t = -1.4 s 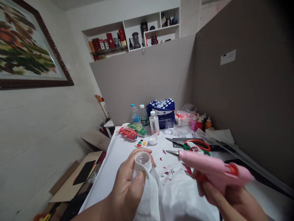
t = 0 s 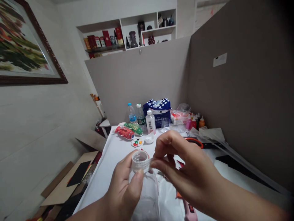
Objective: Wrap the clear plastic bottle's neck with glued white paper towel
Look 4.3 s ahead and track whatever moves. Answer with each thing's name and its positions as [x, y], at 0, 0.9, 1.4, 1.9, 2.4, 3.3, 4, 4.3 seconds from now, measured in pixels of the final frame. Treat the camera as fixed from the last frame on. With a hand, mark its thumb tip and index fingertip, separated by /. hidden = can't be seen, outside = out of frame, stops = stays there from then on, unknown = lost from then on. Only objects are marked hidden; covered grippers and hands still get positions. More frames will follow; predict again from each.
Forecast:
large clear plastic bottle: [146, 198] [146, 203] [144, 203] [147, 197] [152, 197] [156, 197] [156, 211] [150, 187]
white paper towel strip: [147, 166] [146, 166] [144, 166] [157, 161] [162, 159] [163, 163] [162, 182] [163, 169]
left hand: [144, 164]/[153, 158] [145, 166]/[153, 156] [152, 188]/[157, 165] [161, 211]/[162, 172] [153, 200]/[169, 193] [167, 215]/[168, 200] unknown
right hand: [156, 160]/[160, 159] [151, 148]/[150, 143] [145, 174]/[151, 170] [162, 170]/[162, 168] [169, 162]/[170, 164] [167, 161]/[169, 167] [171, 205]/[174, 195] [162, 184]/[170, 188]

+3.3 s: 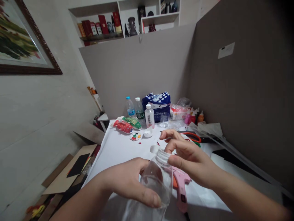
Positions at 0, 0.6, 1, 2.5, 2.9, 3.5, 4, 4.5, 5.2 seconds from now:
large clear plastic bottle: [154, 192] [153, 207] [147, 182] [141, 182] [140, 175] [143, 180] [143, 190] stops
white paper towel strip: [161, 157] [161, 177] [162, 164] [149, 143] [147, 138] [147, 143] [146, 150] [144, 150] [142, 149]
small red-handled scissors: hidden hidden hidden [184, 144] [187, 131] [163, 172] [159, 173] stops
right hand: [166, 156]/[168, 162] [169, 201]/[173, 191] [160, 180]/[170, 185] [183, 141]/[182, 137] [186, 132]/[186, 135] [160, 187]/[172, 191] [157, 188]/[167, 191] [157, 190]/[167, 192] [158, 188]/[166, 197]

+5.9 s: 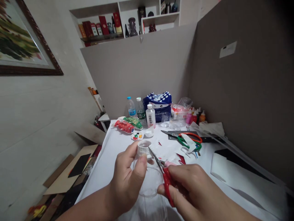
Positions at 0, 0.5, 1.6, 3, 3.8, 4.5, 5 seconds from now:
large clear plastic bottle: [148, 193] [147, 192] hidden [138, 193] stops
white paper towel strip: [144, 150] [146, 148] hidden [155, 152] [156, 154] [158, 154] [157, 152]
small red-handled scissors: [163, 172] [165, 158] [170, 145] [175, 147] [172, 150] [172, 152] [177, 170]
right hand: [162, 185]/[173, 200] [160, 163]/[175, 178] [176, 145]/[182, 143] [180, 148]/[185, 146] [178, 148]/[182, 146] [179, 148]/[185, 152] [183, 158]/[190, 162]

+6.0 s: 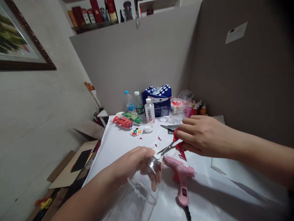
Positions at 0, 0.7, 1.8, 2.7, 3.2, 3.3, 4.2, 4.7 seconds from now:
large clear plastic bottle: [136, 198] [140, 200] [140, 200] [142, 201] [142, 202] [142, 202] [142, 199] [141, 198]
white paper towel strip: [157, 155] [161, 159] stops
small red-handled scissors: [171, 145] [175, 149] [175, 152] stops
left hand: [154, 155]/[161, 172] [159, 161]/[168, 179] [159, 160]/[165, 178] stops
right hand: [177, 141]/[182, 140] [177, 143]/[184, 143] [179, 148]/[185, 146] [181, 145]/[187, 145] [179, 148]/[184, 147] [178, 148]/[184, 147] [177, 144]/[185, 147] [178, 144]/[186, 147]

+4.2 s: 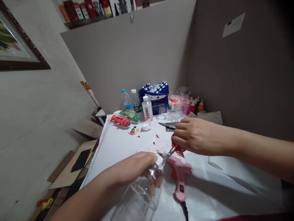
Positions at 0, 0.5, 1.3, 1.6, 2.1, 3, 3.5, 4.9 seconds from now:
large clear plastic bottle: [139, 198] [138, 197] [135, 198] [135, 198] [135, 197] [133, 196] [132, 195] [138, 201]
white paper towel strip: [159, 160] [158, 159] [156, 157] [156, 156] [155, 155] [154, 154] [152, 153] [157, 162]
small red-handled scissors: [172, 150] [172, 150] [170, 152] [170, 151] [171, 153] [171, 155] [171, 157] [170, 151]
left hand: [157, 160]/[160, 178] [157, 158]/[161, 177] [155, 157]/[161, 176] [155, 154]/[161, 173] [154, 153]/[159, 173] [154, 152]/[157, 172] [151, 151]/[155, 170] [157, 158]/[161, 181]
right hand: [174, 142]/[182, 144] [174, 142]/[182, 144] [175, 144]/[182, 145] [177, 145]/[184, 146] [180, 147]/[187, 152] [178, 155]/[186, 159] [178, 160]/[182, 166] [172, 141]/[180, 141]

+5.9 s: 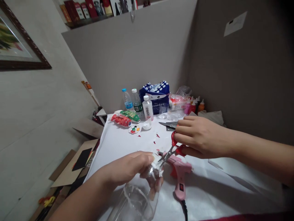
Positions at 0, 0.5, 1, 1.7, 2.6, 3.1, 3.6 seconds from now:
white paper towel strip: [157, 161] [157, 160] [158, 163] [155, 158] [153, 156] stops
small red-handled scissors: [170, 152] [169, 151] [170, 152] [174, 154] [168, 149] [169, 150] [172, 161]
right hand: [177, 146]/[179, 143] [174, 145]/[180, 143] [172, 142]/[180, 143] [179, 151]/[185, 147] [174, 142]/[183, 143] [176, 141]/[184, 145] [178, 149]/[182, 150]

